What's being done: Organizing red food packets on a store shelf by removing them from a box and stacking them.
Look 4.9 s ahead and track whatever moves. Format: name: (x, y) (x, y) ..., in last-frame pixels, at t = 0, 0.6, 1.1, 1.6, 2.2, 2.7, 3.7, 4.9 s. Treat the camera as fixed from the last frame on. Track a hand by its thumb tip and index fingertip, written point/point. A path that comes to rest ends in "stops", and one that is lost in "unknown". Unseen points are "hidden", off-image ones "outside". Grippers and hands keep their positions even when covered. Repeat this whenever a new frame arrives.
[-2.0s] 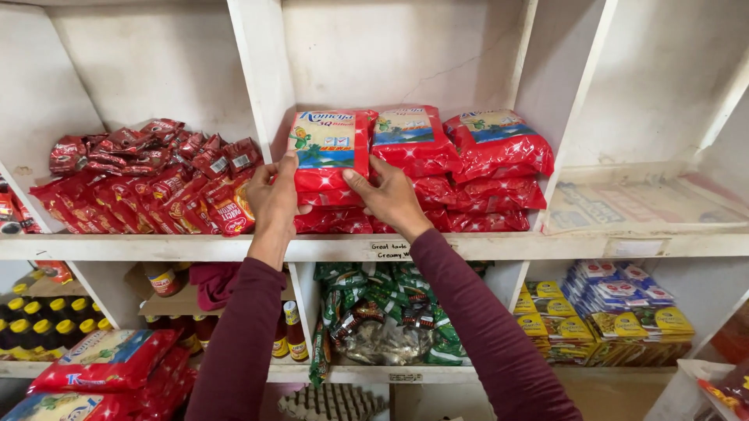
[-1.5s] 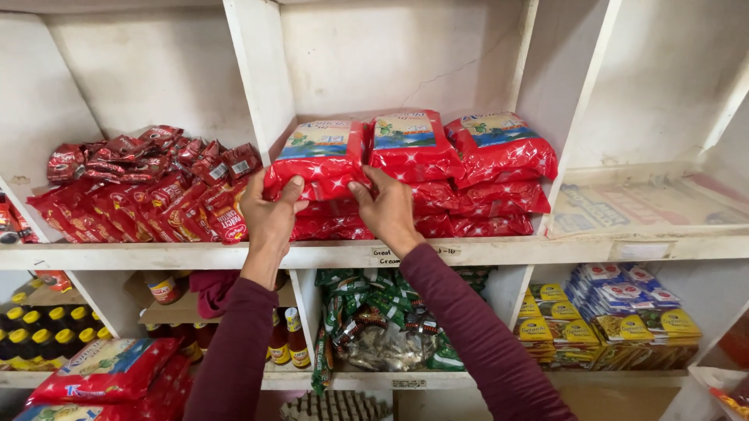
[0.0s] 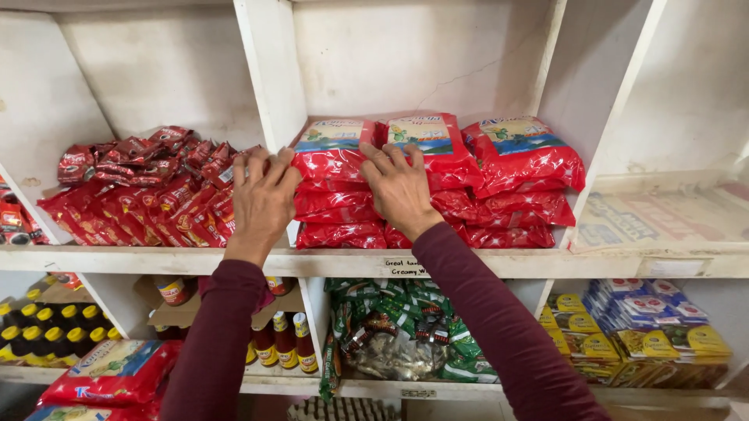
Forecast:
left hand: (291, 180)/(294, 180) (276, 177)/(276, 186) (289, 178)/(291, 174) (290, 184)/(294, 177) (289, 221)/(291, 218) (291, 217)/(294, 211) (294, 250)/(293, 247) (389, 220)/(389, 213)
right hand: (380, 178)/(370, 170) (383, 179)/(379, 169) (378, 176)/(371, 167) (372, 178)/(373, 164) (413, 211)/(411, 196) (382, 214)/(383, 201) (372, 240)/(387, 239) (477, 212)/(481, 207)

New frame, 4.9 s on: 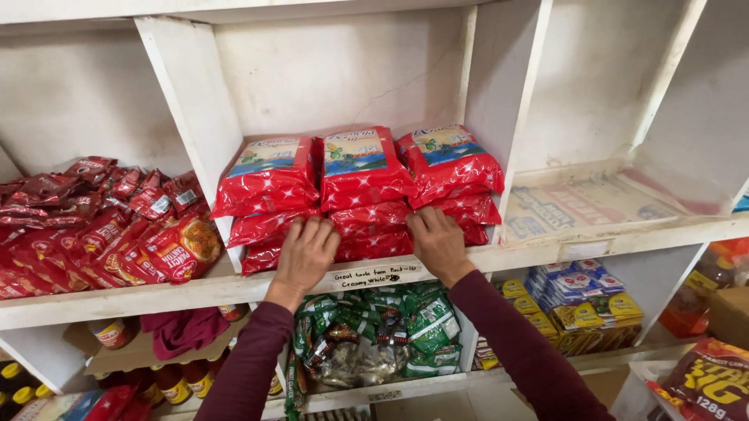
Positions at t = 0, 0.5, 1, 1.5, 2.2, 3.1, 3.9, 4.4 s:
left hand: (331, 240)/(330, 233) (323, 237)/(323, 236) (370, 231)/(371, 223) (345, 234)/(348, 228) (346, 253)/(335, 252) (336, 263)/(339, 254) (340, 245)/(340, 249) (330, 207)/(336, 197)
right hand: (412, 223)/(414, 219) (414, 225)/(408, 217) (418, 230)/(411, 224) (392, 231)/(383, 222) (401, 243)/(405, 239) (403, 247)/(407, 246) (408, 225)/(412, 216) (396, 197)/(389, 184)

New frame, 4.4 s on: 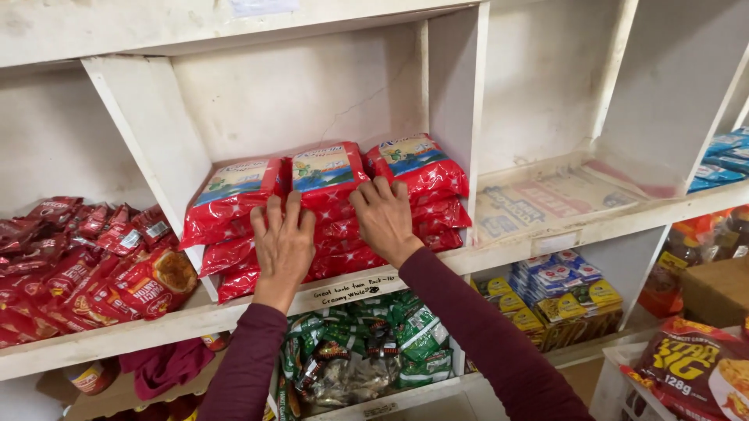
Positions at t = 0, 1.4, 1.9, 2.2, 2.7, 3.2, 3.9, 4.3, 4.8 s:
left hand: (300, 227)/(305, 216) (398, 208)/(397, 201) (404, 229)/(401, 221) (396, 224)/(388, 223) (408, 233)/(402, 219) (414, 229)/(416, 211) (418, 258)/(400, 256) (420, 251)/(403, 257) (400, 251)/(398, 252)
right hand: (365, 211)/(357, 198) (462, 186)/(460, 182) (458, 216)/(465, 208) (466, 218)/(461, 212) (469, 218)/(467, 210) (449, 229)/(453, 213) (451, 241)/(462, 239) (456, 236)/(457, 238) (455, 241)/(454, 239)

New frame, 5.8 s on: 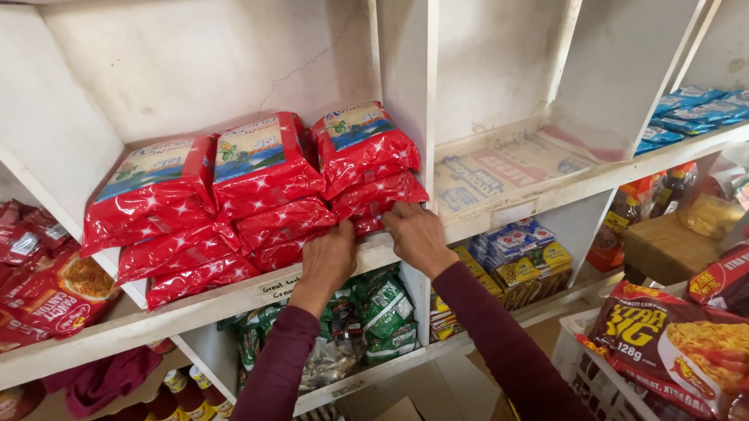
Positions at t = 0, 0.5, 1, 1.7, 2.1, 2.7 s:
left hand: (347, 242)/(344, 233) (344, 244)/(343, 235) (343, 261)/(342, 252) (312, 210)/(283, 162) (316, 189)/(305, 146) (304, 248)/(290, 203)
right hand: (395, 231)/(389, 225) (390, 230)/(392, 225) (389, 240)/(400, 234) (341, 203)/(348, 155) (348, 177)/(349, 137) (338, 200)/(345, 154)

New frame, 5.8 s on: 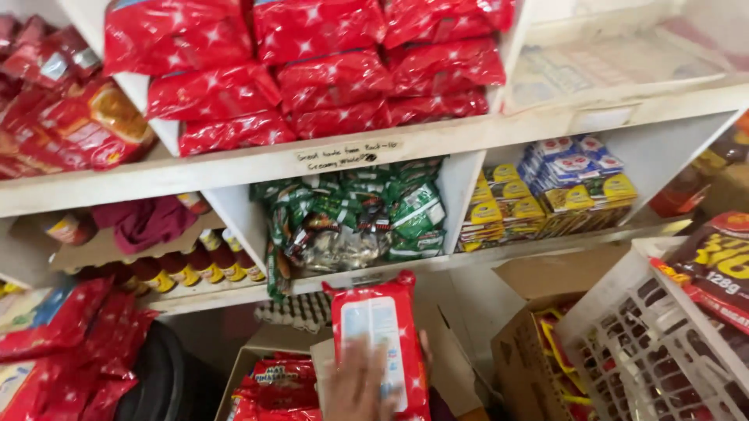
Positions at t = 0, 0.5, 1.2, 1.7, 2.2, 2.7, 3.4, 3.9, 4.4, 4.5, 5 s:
red food packet with blue and cream label: (377, 349) (393, 336) (376, 361) (383, 352) (377, 347) (387, 345) (373, 356) (382, 352) (380, 359) (379, 366) (393, 400)
left hand: (387, 381)/(367, 344) (380, 285)/(358, 253) (329, 316)/(330, 308) (338, 322)/(336, 310) (396, 344)/(387, 330) (370, 342)/(356, 342) (358, 353)/(351, 353) (367, 357)/(357, 343) (355, 370)/(348, 369) (346, 386)/(341, 382) (374, 408)/(381, 391)

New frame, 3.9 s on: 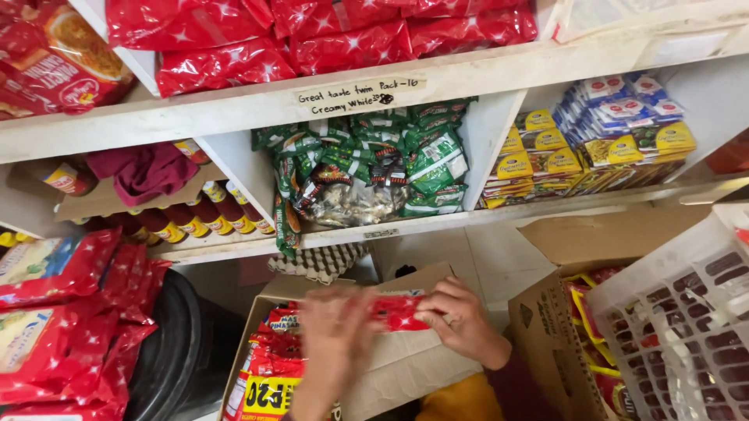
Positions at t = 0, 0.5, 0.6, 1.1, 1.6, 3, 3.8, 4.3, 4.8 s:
red food packet with blue and cream label: (396, 312) (394, 319) (392, 325) (405, 359) (400, 358) (395, 329) (403, 326) (400, 335) (403, 324)
left hand: (379, 317)/(368, 302) (367, 329)/(358, 328) (357, 344)/(351, 340) (385, 366)/(393, 350) (394, 348)/(374, 310) (369, 315)/(348, 280) (356, 313)/(349, 314) (364, 311)/(361, 308) (353, 305)/(352, 300)
right hand: (416, 315)/(423, 311) (425, 321)/(432, 320) (427, 335)/(433, 335) (424, 340)/(419, 323) (411, 341)/(416, 310) (421, 291)/(427, 308) (431, 288)/(426, 291) (393, 306)/(394, 303) (436, 285)/(436, 284)

